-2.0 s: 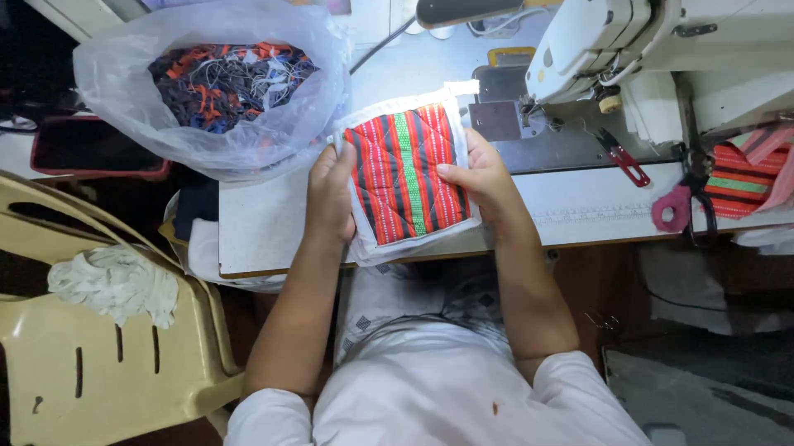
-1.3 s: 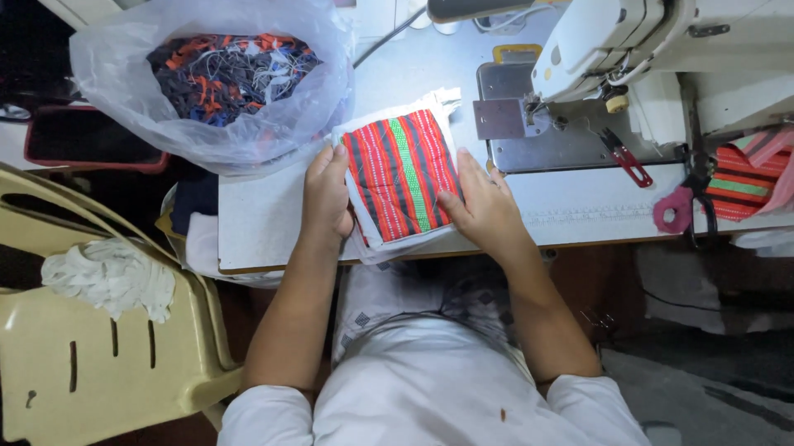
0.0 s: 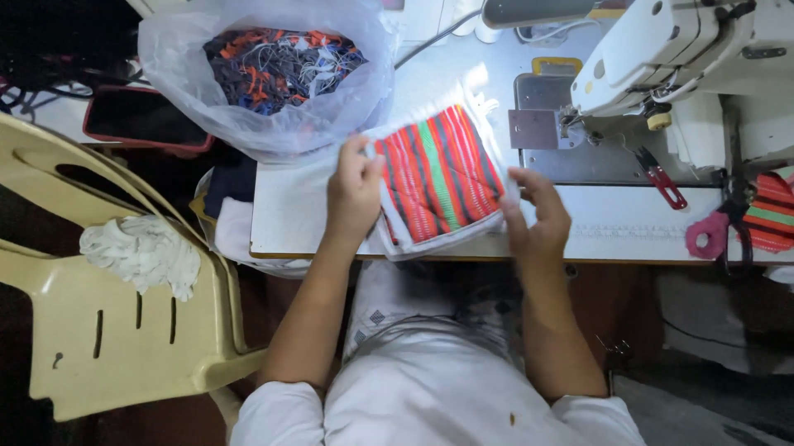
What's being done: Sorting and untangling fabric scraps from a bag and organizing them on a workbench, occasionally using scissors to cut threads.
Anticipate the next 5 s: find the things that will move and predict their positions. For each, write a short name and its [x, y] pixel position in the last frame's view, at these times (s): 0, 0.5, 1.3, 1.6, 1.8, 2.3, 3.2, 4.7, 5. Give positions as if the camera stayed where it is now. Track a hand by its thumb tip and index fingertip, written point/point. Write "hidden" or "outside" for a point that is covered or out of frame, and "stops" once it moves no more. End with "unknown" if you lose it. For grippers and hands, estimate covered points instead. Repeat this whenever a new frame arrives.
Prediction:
red striped potholder with green band: [437, 173] [473, 166] [493, 177] [552, 232] [663, 270] [666, 270] [678, 278] [685, 270] [685, 272]
red striped potholder with green band: [391, 229] [391, 229] [417, 182] [534, 227] [657, 264] [660, 268] [674, 275] [680, 266] [681, 268]
pink and orange patterned potholder: hidden hidden [394, 164] [527, 202] [638, 247] [630, 244] [646, 247] stops
pink and orange patterned potholder: hidden hidden hidden [416, 181] [418, 181] [392, 167] [313, 203] [327, 190] [327, 190]
pink and orange patterned potholder: hidden hidden hidden hidden [477, 160] [477, 160] [477, 160] [466, 164] [461, 173]
left hand: [378, 159]/[365, 142] [372, 190]/[359, 177] [396, 179]/[386, 174] [479, 247]/[480, 226] [388, 181]/[362, 167] [325, 157]/[313, 166] [279, 203]/[248, 170] [420, 131]/[405, 120] [487, 194]/[465, 149]
right hand: [499, 195]/[512, 172] [513, 159]/[526, 146] [519, 183]/[529, 142] [525, 204]/[522, 172] [525, 207]/[523, 176] [542, 233]/[542, 201] [571, 272]/[573, 239] [610, 289]/[614, 252] [601, 291]/[605, 254]

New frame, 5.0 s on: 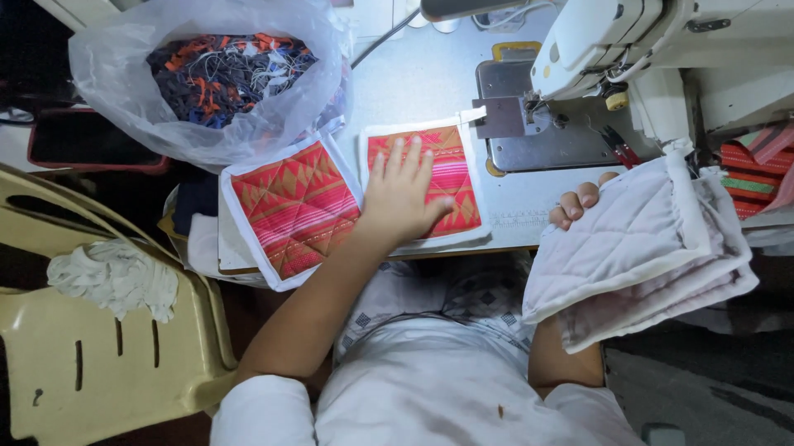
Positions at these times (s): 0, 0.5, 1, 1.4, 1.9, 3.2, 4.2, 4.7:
red striped potholder with green band: [654, 263] [659, 274] [668, 279] [661, 273] [633, 252] [630, 226] [570, 249] [489, 228]
red striped potholder with green band: [650, 258] [656, 270] [664, 275] [656, 269] [624, 247] [623, 222] [553, 251] [440, 255]
pink and orange patterned potholder: [618, 235] [623, 246] [630, 251] [619, 250] [586, 234] [578, 226] [499, 236] [435, 173]
pink and orange patterned potholder: [295, 208] [295, 208] [265, 245] [417, 185] [436, 195] [399, 239] stops
pink and orange patterned potholder: [426, 182] [372, 240] stops
left hand: [455, 200]/[430, 155] [428, 210]/[407, 153] [247, 261]/[216, 256] [393, 189]/[371, 177] [407, 189]/[396, 166] [507, 178]/[510, 181] [456, 162]/[462, 169] [408, 128]/[408, 138]
right hand: [575, 287]/[577, 250] [564, 292]/[566, 254] [546, 270]/[549, 234] [567, 274]/[570, 237] [565, 288]/[570, 250] [567, 298]/[575, 258] [526, 194]/[536, 149] [529, 186]/[536, 155]

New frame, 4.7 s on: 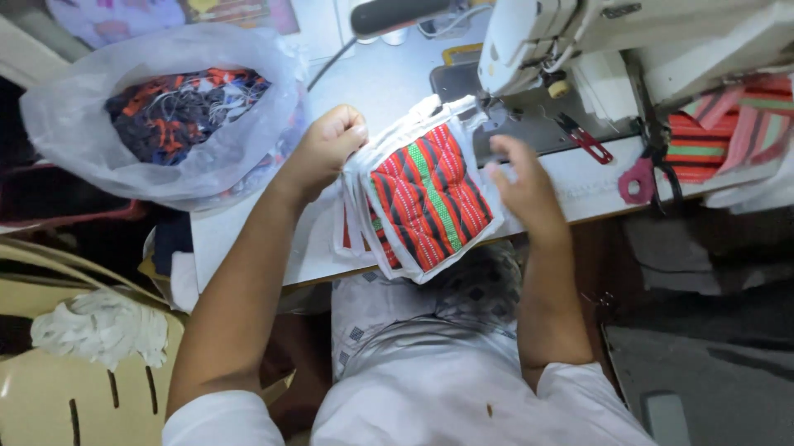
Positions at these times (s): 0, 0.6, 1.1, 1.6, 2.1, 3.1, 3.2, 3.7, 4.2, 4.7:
red striped potholder with green band: [431, 198] [431, 198] [431, 198] [437, 223] [434, 222] [401, 188] [400, 187] [387, 182] [385, 209] [348, 205]
red striped potholder with green band: [387, 229] [387, 229] [387, 229] [409, 246] [406, 243] hidden hidden hidden [381, 221] [330, 207]
pink and orange patterned potholder: [378, 167] [378, 167] [378, 167] [391, 204] [382, 178] hidden hidden hidden [378, 200] [332, 191]
pink and orange patterned potholder: [351, 225] [351, 225] [351, 225] [351, 225] [351, 225] hidden hidden hidden [369, 189] [321, 181]
pink and orange patterned potholder: [329, 232] [329, 232] [329, 232] [329, 232] [329, 232] hidden hidden hidden [366, 159] [314, 168]
red thread snips: [586, 140] [578, 130] [483, 153] [413, 140] [410, 124] [549, 160] [550, 164] [567, 184] stops
left hand: [364, 128]/[365, 137] [369, 130]/[381, 129] [366, 131]/[379, 129] [378, 132]/[380, 146] [329, 133]/[334, 154] [365, 175]/[329, 144] [354, 178]/[325, 154] [388, 218]/[327, 195] [352, 249]/[305, 203] [341, 230]/[202, 176]
right hand: [491, 169]/[493, 140] [578, 140]/[580, 129] [488, 153]/[479, 153] [407, 152]/[404, 130] [398, 136]/[393, 113] [544, 164]/[551, 154] [546, 170]/[553, 157] [423, 183]/[418, 166] [410, 214]/[408, 155] [367, 154]/[373, 102]

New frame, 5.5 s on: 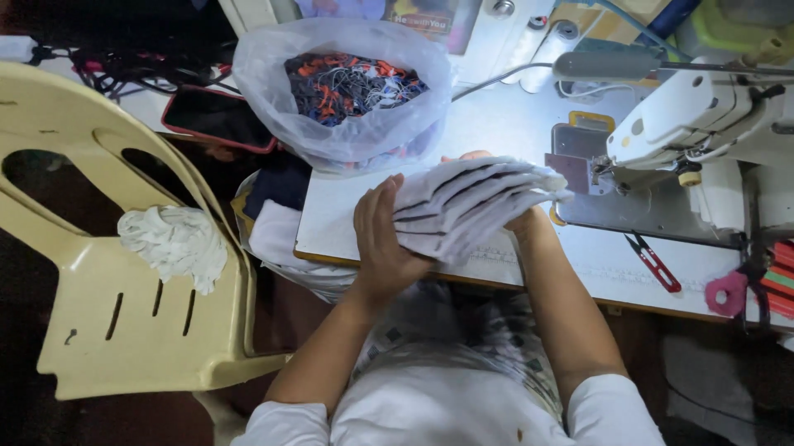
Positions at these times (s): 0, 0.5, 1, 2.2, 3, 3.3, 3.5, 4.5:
red striped potholder with green band: [471, 208] [410, 207] [230, 242] outside outside outside hidden hidden
red striped potholder with green band: [471, 203] [418, 197] hidden hidden hidden hidden hidden hidden
pink and orange patterned potholder: [462, 193] [406, 190] hidden hidden hidden hidden hidden hidden
pink and orange patterned potholder: [453, 183] [380, 191] hidden hidden hidden hidden hidden hidden
pink and orange patterned potholder: [444, 173] [381, 177] hidden hidden hidden hidden hidden hidden
left hand: [454, 238]/[389, 182] [406, 306]/[341, 233] [264, 294]/[193, 263] outside [85, 61]/[54, 47] [318, 291]/[280, 280] [405, 319]/[384, 293] [421, 353]/[420, 329]
right hand: [443, 219]/[433, 168] [393, 209]/[371, 177] [294, 218]/[280, 190] [263, 253]/[259, 232] [286, 269]/[279, 248] [313, 250]/[299, 237] [434, 302]/[409, 287] [583, 325]/[575, 328]

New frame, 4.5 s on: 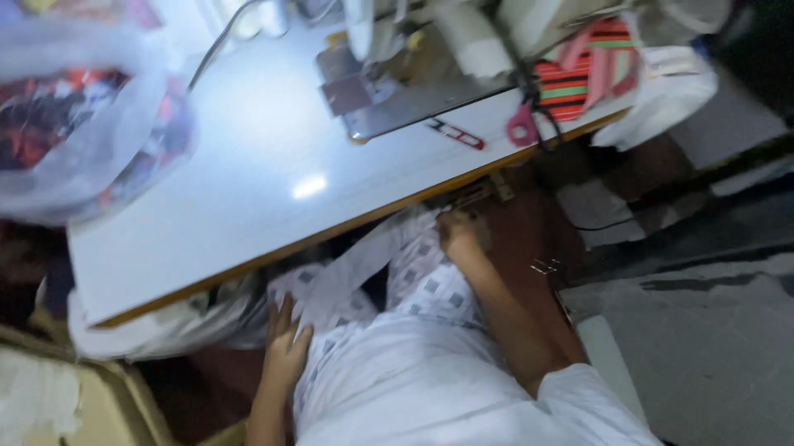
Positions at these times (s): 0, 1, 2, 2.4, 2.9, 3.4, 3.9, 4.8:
white fabric square: hidden hidden hidden hidden [493, 48] [491, 46] [473, 34] [335, 160]
long white fabric strip: [366, 256] [369, 294] stops
left hand: [309, 326]/[302, 306] [334, 314]/[322, 291] [489, 62]/[486, 64] [492, 62]/[488, 63] [478, 46]/[481, 51] [485, 49]/[488, 55] [445, 24]/[443, 23] [293, 119]/[268, 108]
right hand: [439, 216]/[435, 222] [462, 98]/[457, 81] [508, 76]/[508, 65] [506, 77]/[508, 62] [504, 61]/[508, 50] [499, 60]/[501, 66] [492, 75]/[482, 48] [484, 75]/[474, 54]

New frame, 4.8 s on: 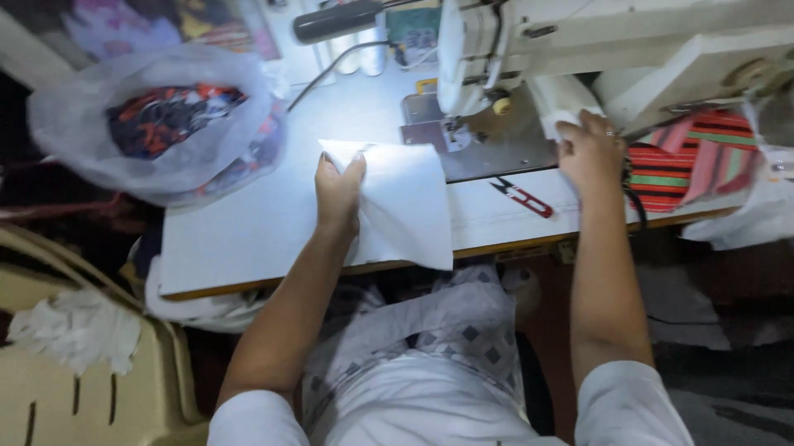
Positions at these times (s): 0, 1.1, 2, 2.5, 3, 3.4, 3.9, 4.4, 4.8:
white fabric square: [395, 204] [347, 205] [338, 206] stops
clump of dark and orange fabric scraps: [174, 118] [174, 118] [215, 131] [257, 119] [247, 108] [249, 116] [265, 111] [266, 114] [282, 109]
left hand: [367, 159]/[349, 144] [257, 123]/[218, 92] [303, 179]/[292, 162] [289, 160]/[281, 132] [293, 171]/[284, 126] [272, 158]/[252, 143] [259, 133]/[172, 84] [242, 138]/[217, 105] [228, 138]/[195, 84]
right hand: [563, 144]/[557, 123] [326, 216]/[329, 179] [198, 144]/[171, 116] [222, 111]/[205, 77] [214, 79]/[197, 67] [197, 87]/[195, 84] [253, 89]/[223, 82] [247, 124]/[206, 78] [260, 108]/[236, 72]

